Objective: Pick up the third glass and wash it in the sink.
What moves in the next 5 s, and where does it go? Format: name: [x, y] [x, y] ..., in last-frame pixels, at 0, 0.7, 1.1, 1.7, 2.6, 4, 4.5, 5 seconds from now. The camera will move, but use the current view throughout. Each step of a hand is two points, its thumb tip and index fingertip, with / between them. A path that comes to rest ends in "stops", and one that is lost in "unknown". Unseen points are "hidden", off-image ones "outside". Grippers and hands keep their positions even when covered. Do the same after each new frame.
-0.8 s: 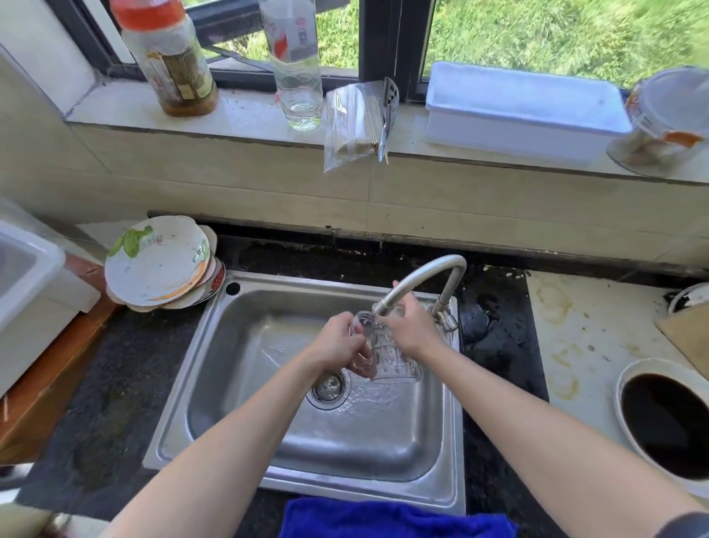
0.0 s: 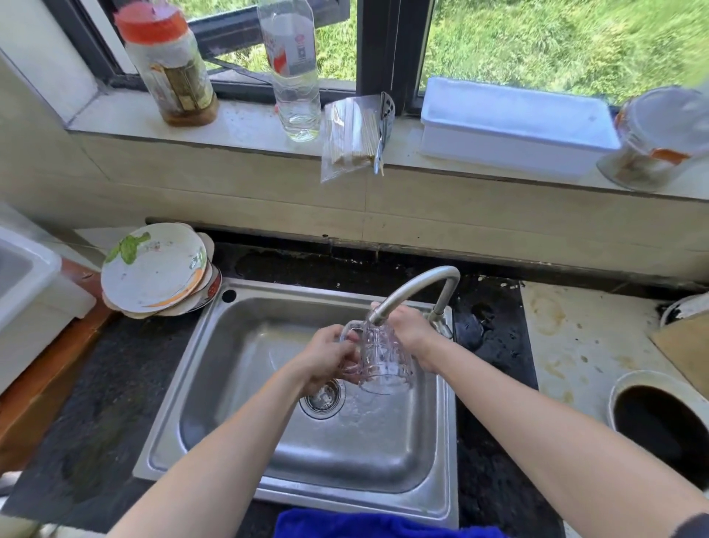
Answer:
clear glass mug with handle: [384, 357] [376, 353] [356, 341] [362, 350] [350, 334] [358, 356] [355, 346] [391, 346]
left hand: [354, 354]/[359, 343] [358, 348]/[363, 361] [349, 350]/[354, 355] [343, 339]/[345, 353] [329, 344]/[339, 333] [340, 340]/[338, 345] [333, 329]/[331, 337] [367, 326]/[379, 327]
right hand: [377, 306]/[364, 313] [380, 302]/[390, 306] [371, 300]/[372, 307] [368, 309]/[368, 310] [377, 327]/[378, 311] [373, 321]/[363, 338] [377, 314]/[364, 334] [406, 314]/[408, 317]

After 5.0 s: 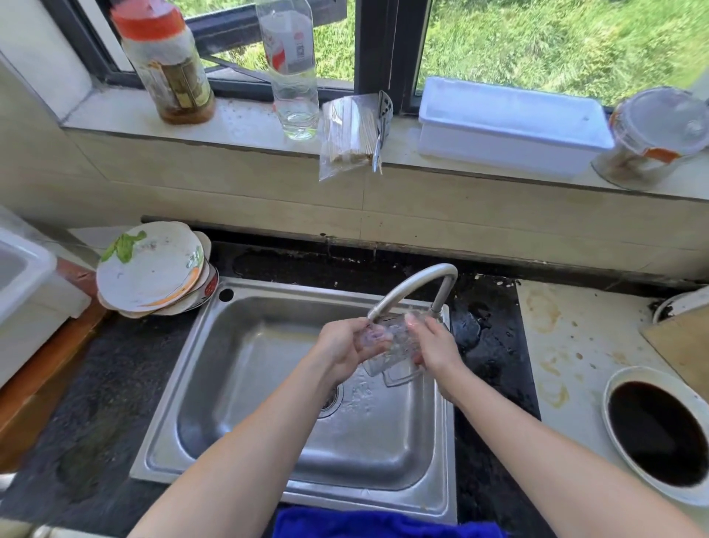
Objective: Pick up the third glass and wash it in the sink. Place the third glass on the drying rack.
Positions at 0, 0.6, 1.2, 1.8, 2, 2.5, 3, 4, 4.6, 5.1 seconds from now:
clear glass mug with handle: [390, 344] [384, 344] [374, 344] [369, 348] [373, 347] [396, 365] [509, 408] hidden hidden hidden
left hand: [366, 324]/[378, 325] [356, 336]/[369, 330] [341, 343]/[340, 344] [344, 351]/[341, 351] [344, 348]/[344, 351] [340, 376]/[335, 372] [434, 396]/[429, 395] unknown
right hand: [405, 312]/[406, 315] [395, 316]/[380, 338] [423, 320]/[421, 325] [442, 320]/[439, 321] [443, 323]/[437, 317] [404, 366]/[428, 378] [517, 416]/[533, 449] unknown

